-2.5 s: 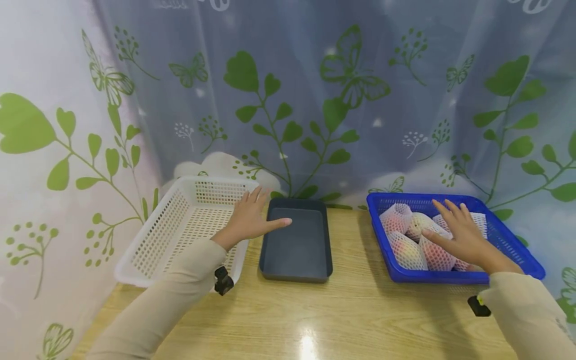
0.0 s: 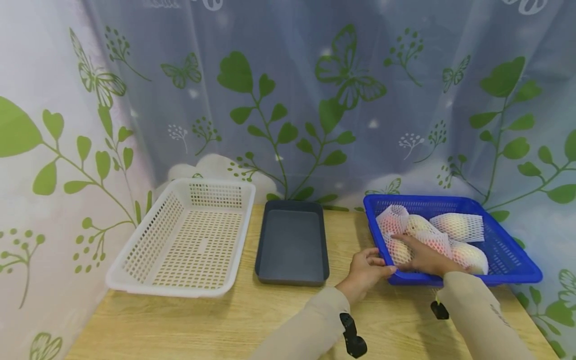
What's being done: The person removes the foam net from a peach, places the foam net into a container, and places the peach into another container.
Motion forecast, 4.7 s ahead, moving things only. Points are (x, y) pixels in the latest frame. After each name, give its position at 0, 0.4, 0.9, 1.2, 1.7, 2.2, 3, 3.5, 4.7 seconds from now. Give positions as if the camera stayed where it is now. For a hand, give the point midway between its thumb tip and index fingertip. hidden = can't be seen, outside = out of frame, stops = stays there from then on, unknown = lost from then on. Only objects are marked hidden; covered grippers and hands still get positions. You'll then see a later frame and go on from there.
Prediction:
yellow-red peach: (400, 252) (399, 252) (399, 250) (400, 250) (407, 245) (413, 240) (378, 246) (362, 266) (354, 282)
white foam net: (399, 251) (398, 251) (398, 249) (399, 249) (405, 245) (411, 240) (376, 246) (361, 266) (353, 282)
left hand: (383, 255) (383, 255) (383, 254) (383, 254) (383, 255) (378, 247) (360, 235) (350, 255) (340, 279)
right hand: (387, 247) (386, 248) (387, 247) (388, 245) (395, 240) (399, 231) (367, 238) (359, 257) (350, 273)

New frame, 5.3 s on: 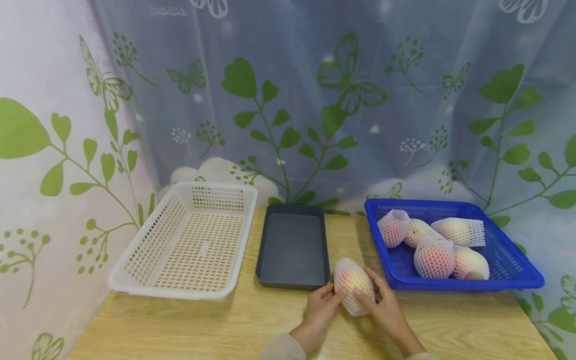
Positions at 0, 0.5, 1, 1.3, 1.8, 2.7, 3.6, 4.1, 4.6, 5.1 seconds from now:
left hand: (339, 282) (336, 282) (336, 284) (334, 284) (324, 272) (300, 237) (303, 235) (325, 245) (336, 256) (342, 268)
right hand: (356, 273) (354, 273) (354, 273) (355, 273) (359, 270) (396, 251) (398, 253) (379, 260) (353, 275) (349, 275)

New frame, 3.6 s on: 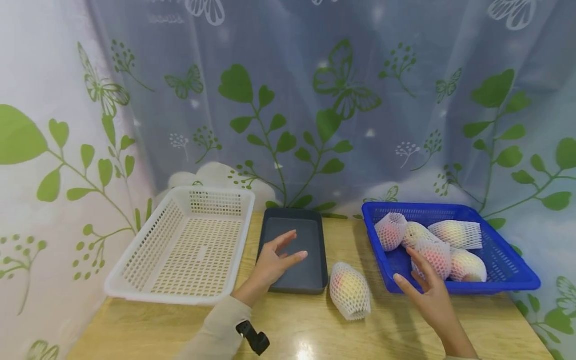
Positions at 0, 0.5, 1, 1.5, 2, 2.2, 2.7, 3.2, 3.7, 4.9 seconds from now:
yellow-red peach: (349, 290) (349, 290) (349, 290) (349, 288) (349, 285) (350, 286) (351, 281) (348, 279) (344, 280) (338, 273)
white foam net: (349, 291) (349, 291) (349, 291) (349, 287) (349, 284) (350, 285) (350, 280) (347, 278) (343, 279) (342, 273)
left hand: (300, 238) (323, 248) (334, 259) (340, 271) (341, 272) (341, 273) (329, 252) (323, 251) (321, 260) (326, 267)
right hand: (395, 256) (377, 263) (351, 278) (347, 278) (346, 277) (346, 277) (348, 273) (347, 270) (343, 272) (345, 267)

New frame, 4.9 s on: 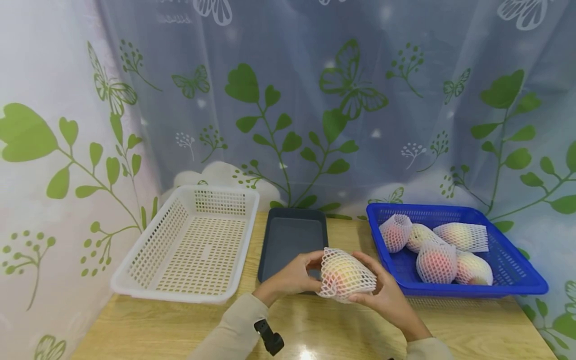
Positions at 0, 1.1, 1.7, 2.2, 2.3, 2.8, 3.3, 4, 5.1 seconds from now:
yellow-red peach: (342, 274) (331, 268) (315, 257) (281, 244) (269, 240) (222, 235) (199, 251) (192, 256) (191, 255)
white foam net: (346, 274) (335, 268) (330, 259) (326, 245) (324, 245) (295, 254) (287, 267) stops
left hand: (330, 267) (322, 258) (308, 250) (278, 238) (268, 234) (222, 229) (199, 244) (191, 246) (189, 241)
right hand: (349, 268) (348, 261) (346, 250) (342, 240) (339, 240) (311, 247) (300, 259) stops

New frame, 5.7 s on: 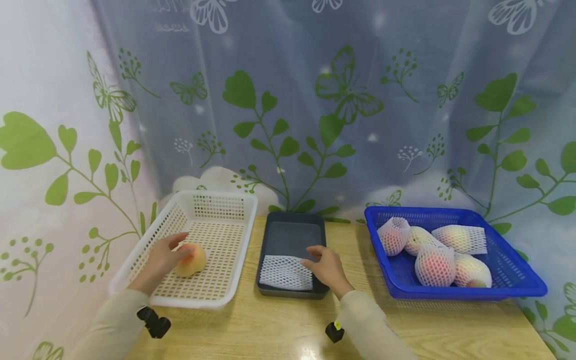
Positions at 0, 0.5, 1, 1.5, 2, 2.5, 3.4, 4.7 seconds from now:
left hand: (197, 237) (235, 225) (280, 232) (320, 243) (350, 252) (372, 265) (386, 269) (386, 269)
right hand: (304, 251) (328, 238) (360, 235) (398, 237) (431, 248) (434, 252) (427, 254) (419, 255)

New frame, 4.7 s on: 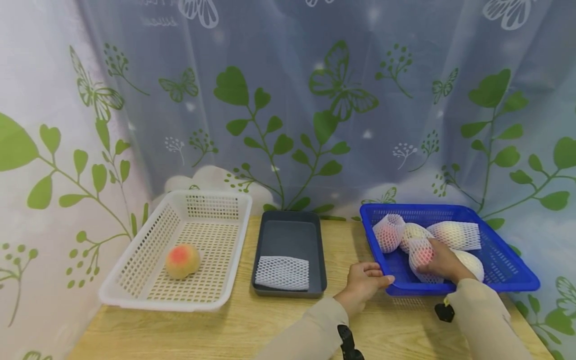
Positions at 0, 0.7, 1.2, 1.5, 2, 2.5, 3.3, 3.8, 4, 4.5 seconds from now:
pink peach in white foam net: (424, 258) (425, 256) (424, 252) (422, 248) (408, 246) (387, 248) (360, 252) (352, 260) (349, 263) (352, 278)
left hand: (382, 267) (382, 267) (382, 267) (382, 267) (372, 255) (360, 244) (347, 243) (338, 251) (336, 255) (339, 268)
right hand: (414, 252) (417, 247) (417, 240) (413, 237) (402, 233) (382, 236) (356, 238) (352, 251) (350, 255) (351, 267)

